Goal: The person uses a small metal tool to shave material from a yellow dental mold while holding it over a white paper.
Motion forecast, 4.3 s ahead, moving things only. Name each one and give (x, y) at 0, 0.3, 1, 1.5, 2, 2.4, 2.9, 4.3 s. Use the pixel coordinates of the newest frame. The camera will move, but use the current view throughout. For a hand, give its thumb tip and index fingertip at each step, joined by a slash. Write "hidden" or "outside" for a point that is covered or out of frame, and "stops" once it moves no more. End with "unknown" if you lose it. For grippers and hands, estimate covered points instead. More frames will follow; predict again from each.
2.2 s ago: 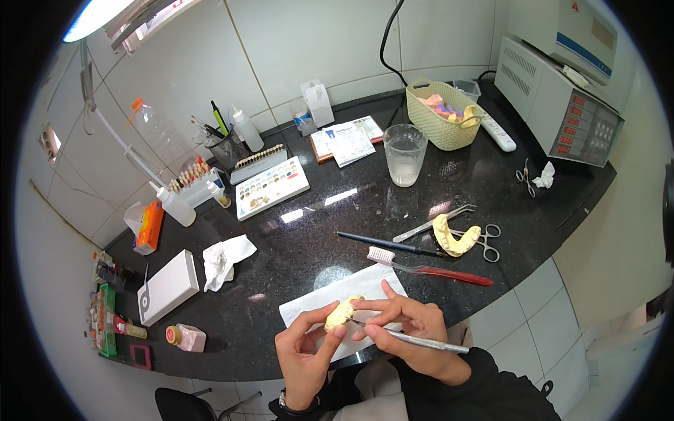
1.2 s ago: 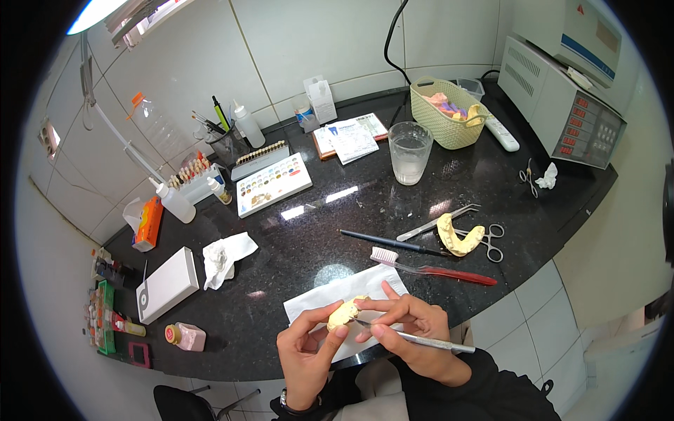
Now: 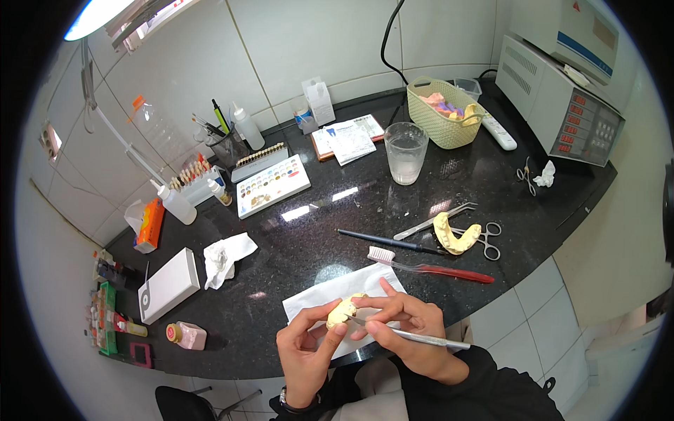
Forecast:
yellow dental mold: (342, 312) (342, 311) (341, 311) (341, 311) (341, 311) (342, 311) hidden (317, 305)
metal carving knife: (411, 336) (413, 336) (409, 336) (410, 338) (409, 342) (413, 338) (417, 334) (482, 310)
right hand: (371, 326)/(376, 324) (373, 326)/(379, 324) (369, 328)/(366, 322) (369, 329)/(372, 326) (368, 333)/(365, 326) (372, 330)/(369, 325) (382, 325)/(381, 319) (469, 270)/(442, 259)

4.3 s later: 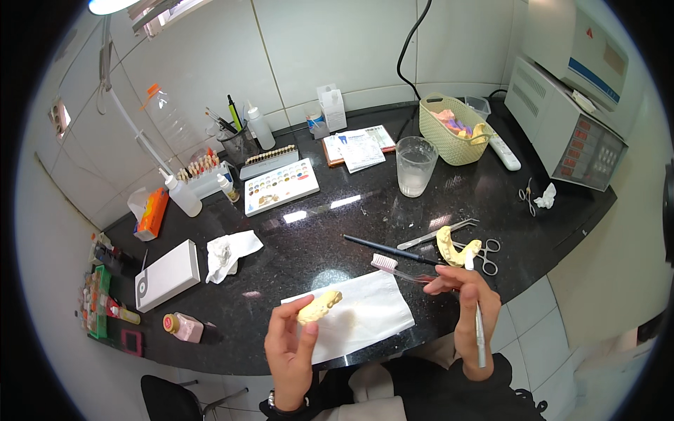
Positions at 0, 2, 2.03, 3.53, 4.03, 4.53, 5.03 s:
yellow dental mold: (319, 306) (337, 327) (337, 327) (334, 332) stops
metal carving knife: (477, 321) (401, 322) (402, 322) (399, 316) (391, 309) stops
left hand: (316, 323)/(306, 301) (335, 340)/(336, 313) (337, 340)/(337, 314) (342, 341)/(337, 320) stops
right hand: (468, 282)/(442, 270) (368, 323)/(365, 313) (368, 324)/(367, 314) (361, 323)/(367, 326) stops

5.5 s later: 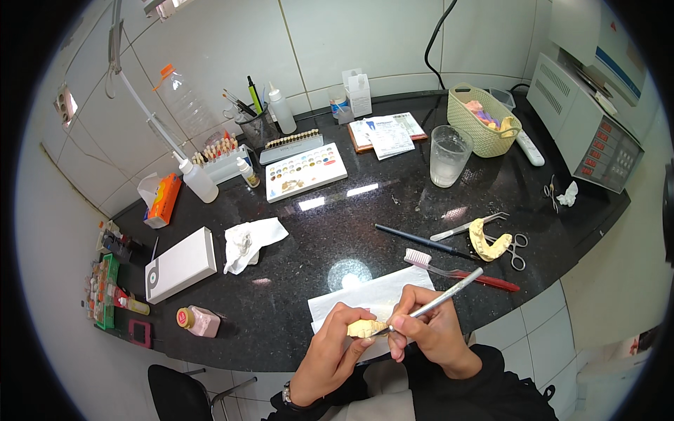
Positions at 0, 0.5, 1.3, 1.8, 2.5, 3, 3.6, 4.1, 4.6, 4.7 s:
metal carving knife: (430, 305) (428, 304) (430, 306) (433, 305) (433, 306) (432, 305) (432, 306) (432, 306) (442, 305) (457, 306)
right hand: (393, 317)/(404, 323) (395, 314)/(405, 321) (397, 316)/(405, 322) (399, 316)/(407, 323) (397, 317)/(406, 323) (398, 315)/(405, 323) (398, 315)/(406, 322) (399, 315)/(404, 321) (408, 313)/(411, 317) (414, 312)/(416, 315)

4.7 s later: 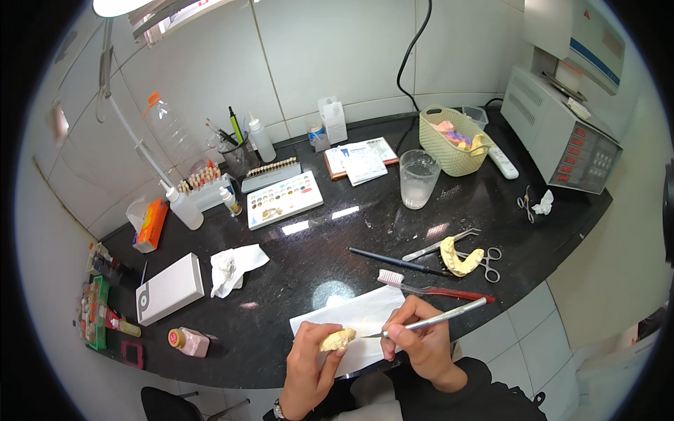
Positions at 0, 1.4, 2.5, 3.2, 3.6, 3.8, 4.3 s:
yellow dental mold: (338, 340) (329, 339) (352, 333) (354, 342) (353, 362) (348, 352) (345, 352)
metal carving knife: (429, 321) (443, 318) (434, 359) (415, 341) (411, 348) (422, 346) (412, 362)
left hand: (344, 347)/(338, 329) (331, 347)/(328, 330) (356, 351)/(340, 329) (352, 361)/(332, 323) (358, 385)/(356, 326) (362, 375)/(351, 324) (363, 364)/(339, 326)
right hand: (388, 328)/(390, 331) (403, 318)/(403, 316) (389, 337)/(391, 318) (374, 346)/(363, 334) (369, 364)/(360, 350) (381, 355)/(369, 335) (371, 366)/(369, 340)

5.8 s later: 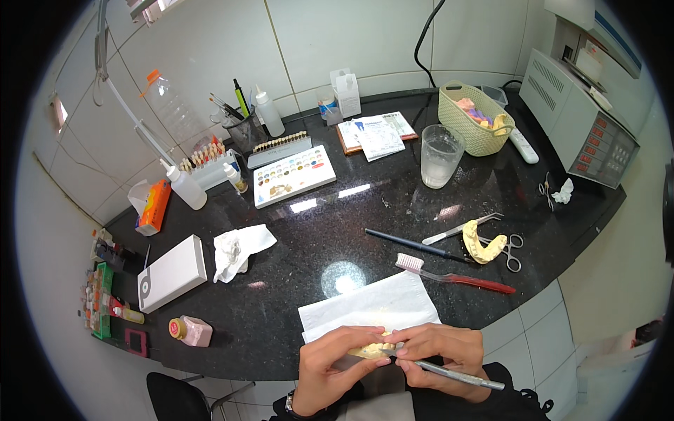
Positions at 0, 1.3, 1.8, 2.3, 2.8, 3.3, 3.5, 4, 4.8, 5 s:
metal carving knife: (442, 370) (434, 377) (424, 383) (420, 387) (421, 386) (424, 383) (420, 380) (429, 382) (444, 382) (444, 381)
right hand: (400, 363)/(402, 352) (392, 364)/(399, 353) (384, 363)/(389, 351) (382, 365)/(388, 354) (383, 362)/(393, 353) (383, 362)/(392, 350) (382, 359)/(392, 347) (391, 361)/(398, 352) (403, 363)/(407, 355) (403, 364)/(407, 355)

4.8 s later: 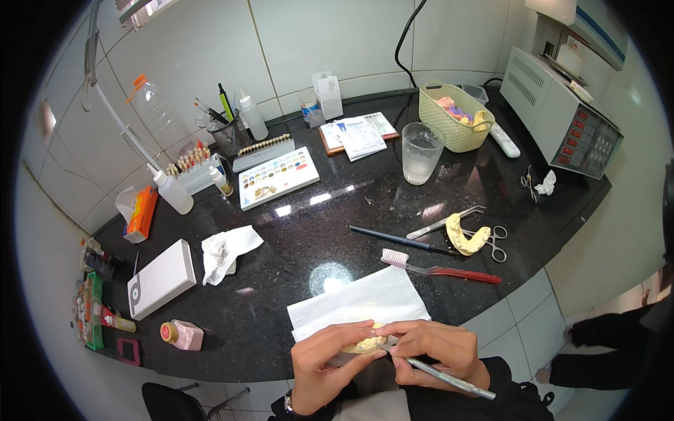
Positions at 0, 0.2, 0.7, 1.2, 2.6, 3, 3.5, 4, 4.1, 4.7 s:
metal carving knife: (438, 374) (438, 373) (424, 376) (428, 371) (429, 374) (426, 372) stops
left hand: (380, 353)/(372, 329) (379, 353)/(372, 329) (376, 349)/(367, 324) (378, 352)/(369, 327) (375, 352)/(366, 328) (374, 350)/(366, 326) (373, 347)/(364, 325) (372, 345)/(361, 325) stops
right hand: (395, 357)/(398, 349) (395, 358)/(398, 348) (386, 353)/(390, 344) (389, 353)/(392, 342) (386, 356)/(391, 346) (384, 354)/(389, 344) stops

